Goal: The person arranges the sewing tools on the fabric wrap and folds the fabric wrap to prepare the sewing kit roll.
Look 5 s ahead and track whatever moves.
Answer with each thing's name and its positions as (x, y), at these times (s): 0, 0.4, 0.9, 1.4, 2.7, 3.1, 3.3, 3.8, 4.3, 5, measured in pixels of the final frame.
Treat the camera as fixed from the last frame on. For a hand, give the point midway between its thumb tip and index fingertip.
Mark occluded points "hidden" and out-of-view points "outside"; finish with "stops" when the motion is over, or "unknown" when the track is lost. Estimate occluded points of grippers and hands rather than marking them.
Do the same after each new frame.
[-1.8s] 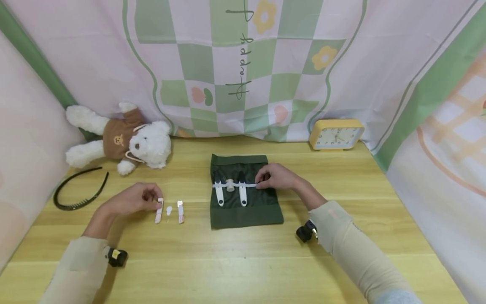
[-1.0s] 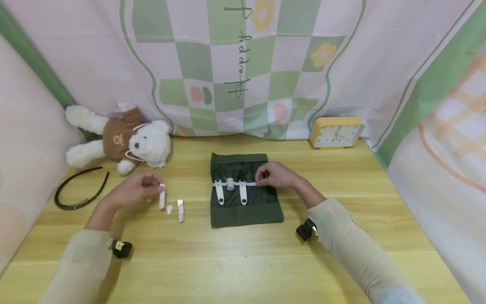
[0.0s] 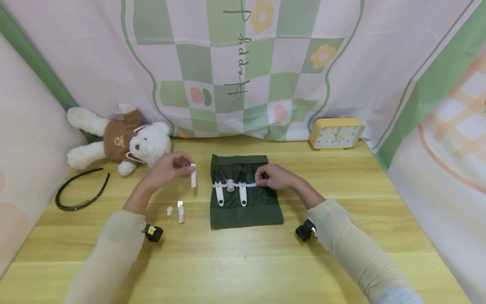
pink and white clip: (194, 176) (210, 171) (225, 166) (235, 164) (252, 174) (252, 179) (252, 181) (253, 184) stops
left hand: (205, 167) (221, 162) (235, 157) (244, 155) (260, 165) (262, 171) (262, 172) (262, 176) (262, 178) (251, 167)

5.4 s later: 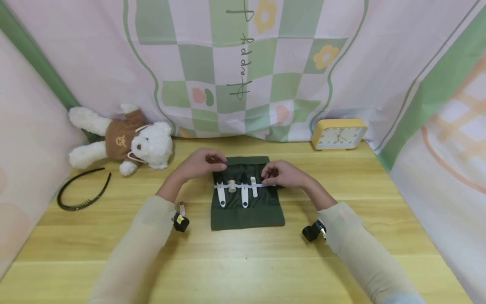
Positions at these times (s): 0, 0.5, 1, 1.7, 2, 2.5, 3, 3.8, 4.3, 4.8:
small white needle threader: (171, 210) (171, 210) (171, 210) (171, 210) (171, 210) (171, 210) (171, 209) (168, 205) (170, 193) (174, 182)
left hand: (236, 164) (216, 170) (197, 181) (182, 198) (180, 206) (180, 208) (182, 208) (179, 207) (180, 195) (188, 183)

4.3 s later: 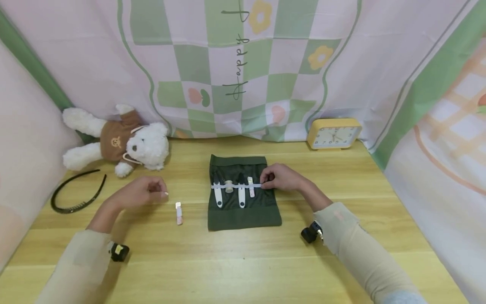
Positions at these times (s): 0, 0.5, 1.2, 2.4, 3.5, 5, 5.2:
small white needle threader: (166, 194) (171, 183) (201, 176) (232, 170) (254, 170) stops
left hand: (177, 196) (184, 184) (213, 175) (245, 169) (264, 168) stops

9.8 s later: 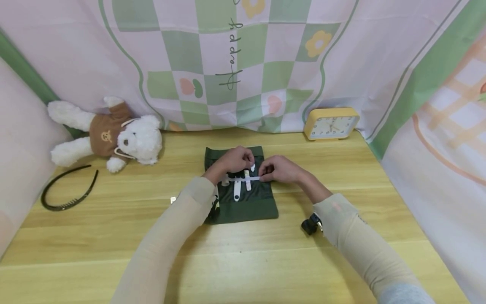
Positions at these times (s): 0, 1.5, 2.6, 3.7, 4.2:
left hand: (262, 164) (266, 171) (248, 162) (212, 172) (195, 183)

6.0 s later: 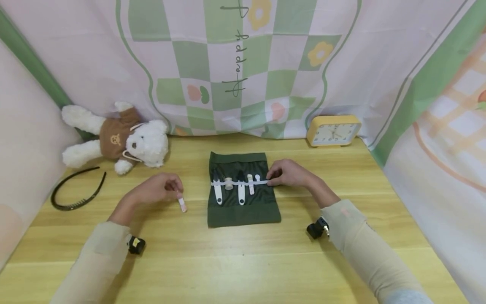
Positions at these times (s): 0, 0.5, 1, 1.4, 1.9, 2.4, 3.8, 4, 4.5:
pink and white clip: (182, 203) (187, 192) (196, 182) (213, 178) (224, 175) (235, 171) (263, 169) (263, 171) (264, 174)
left hand: (192, 195) (194, 183) (208, 171) (224, 168) (238, 164) (249, 160) (272, 158) (273, 161) (275, 166)

